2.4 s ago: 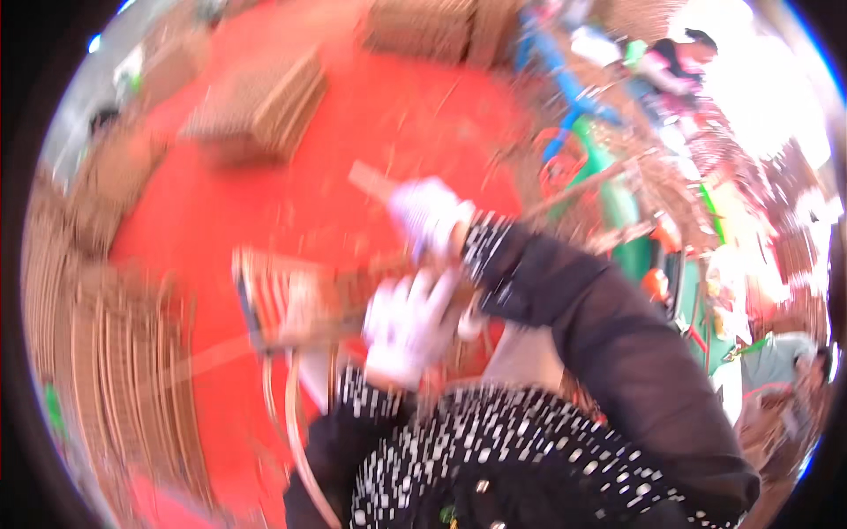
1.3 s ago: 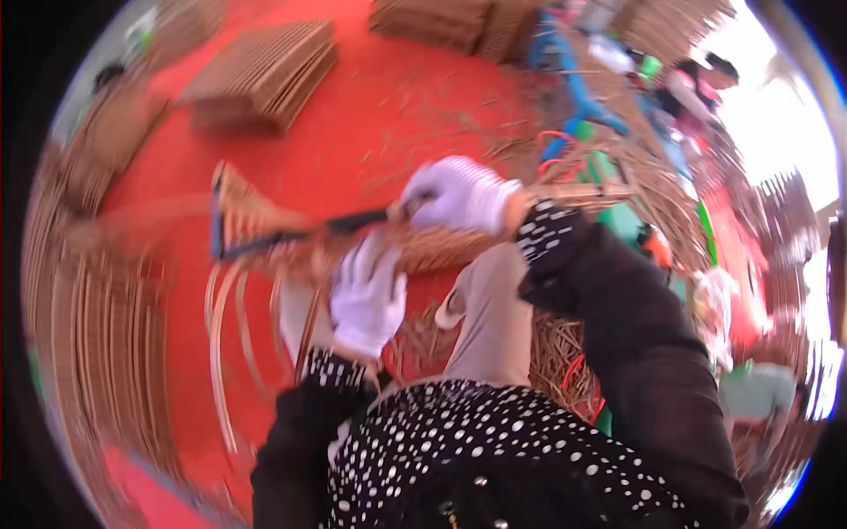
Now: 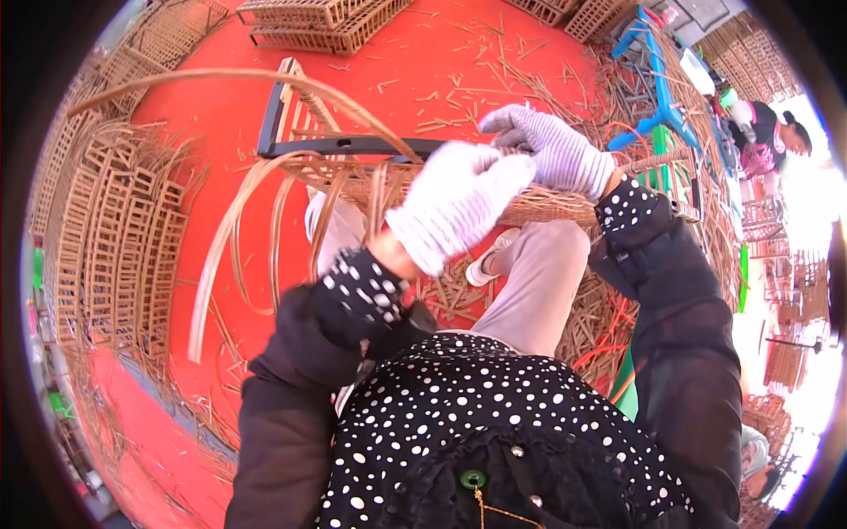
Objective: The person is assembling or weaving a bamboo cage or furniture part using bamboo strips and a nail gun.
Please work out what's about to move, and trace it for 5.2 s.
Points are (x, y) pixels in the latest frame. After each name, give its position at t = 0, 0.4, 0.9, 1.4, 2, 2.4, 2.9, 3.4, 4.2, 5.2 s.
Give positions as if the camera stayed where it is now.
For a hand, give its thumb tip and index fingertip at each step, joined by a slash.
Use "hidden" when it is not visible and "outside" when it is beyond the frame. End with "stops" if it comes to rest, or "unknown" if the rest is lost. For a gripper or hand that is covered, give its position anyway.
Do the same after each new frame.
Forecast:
woven bamboo panel with black metal frame: (476, 179) (479, 186) (454, 177) (442, 183) (473, 188) (465, 187) (449, 182) (459, 182) (479, 204) (532, 230)
orange nail gun: (699, 280) (699, 280) (699, 280) (699, 280) (699, 280) (699, 280) (699, 280) (699, 280) (699, 280) (688, 293)
long bamboo strip: (298, 82) (337, 94) (381, 116) (396, 119) (347, 123) (345, 120) (344, 261) (290, 239) (299, 134) (305, 145)
left hand: (524, 185)/(511, 195) (495, 139)/(481, 121) (472, 201)/(474, 190) (503, 207)/(498, 198) (487, 182)/(485, 176) (494, 141)/(486, 128) (461, 219)/(441, 181) (465, 185)/(472, 196) (468, 214)/(465, 203) (479, 217)/(475, 220)
right hand: (496, 176)/(484, 129) (490, 186)/(503, 139) (498, 170)/(493, 148) (498, 179)/(483, 154) (490, 186)/(488, 150) (483, 195)/(491, 156) (481, 187)/(484, 172) (481, 196)/(477, 172) (462, 212)/(483, 195) (696, 283)/(708, 284)

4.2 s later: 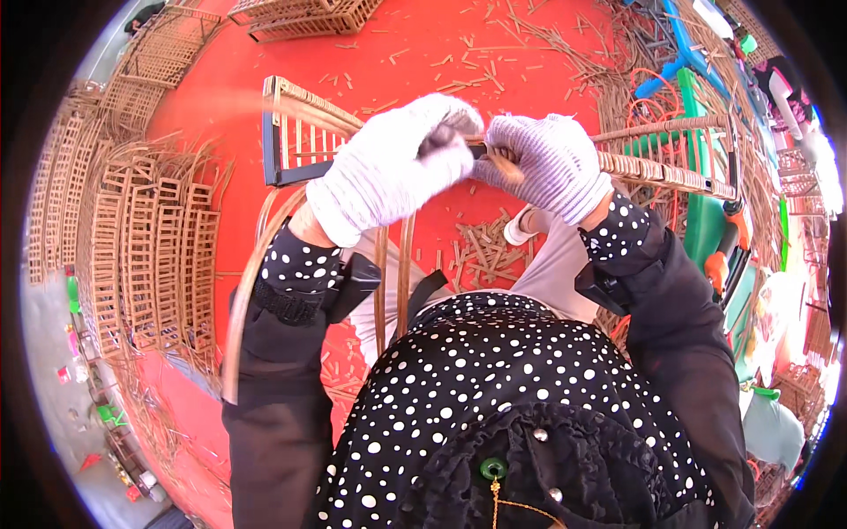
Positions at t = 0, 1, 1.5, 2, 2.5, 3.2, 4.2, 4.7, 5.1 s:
woven bamboo panel with black metal frame: (496, 156) (534, 184) (518, 187) (528, 181) (534, 183) (554, 179) (551, 168) (550, 165) (519, 161)
orange nail gun: (728, 245) (729, 248) (725, 272) (719, 251) (652, 259) (649, 239) (724, 241) stops
red-handled cutters: hidden hidden hidden hidden hidden hidden hidden (715, 346) (747, 273)
long bamboo strip: (298, 112) (304, 122) (311, 159) (325, 155) (343, 150) (358, 137) (323, 214) (298, 220) (283, 225)
left hand: (480, 165)/(479, 156) (498, 171)/(495, 174) (518, 180)/(502, 189) (529, 174)/(510, 174) (537, 178)/(519, 171) (529, 177)/(535, 167) (473, 199)/(521, 173) (490, 178)/(498, 171) (503, 139)/(511, 137)
right hand: (479, 167)/(500, 147) (738, 238)/(750, 240) (722, 236)/(729, 239) (699, 326)/(706, 295) (635, 346)/(626, 289) (641, 313)/(639, 282) (757, 264)/(753, 250) (707, 360)/(722, 339) (733, 275)/(756, 249)

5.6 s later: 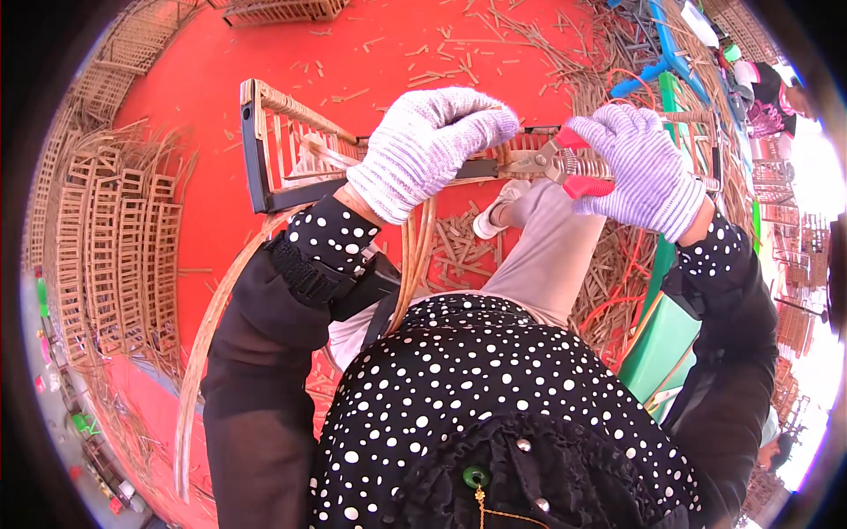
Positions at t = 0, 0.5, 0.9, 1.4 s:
red-handled cutters: (564, 163) (720, 257) (719, 291) (704, 387)
long bamboo strip: (245, 258) (250, 223) (223, 206) (549, 139)
left hand: (499, 123)/(510, 124) (412, 202)/(440, 161) (408, 175)/(396, 150) (538, 97)/(513, 16)
right hand: (583, 192)/(576, 119) (705, 252)/(719, 251) (703, 269)/(724, 258) (570, 89)/(552, 101)

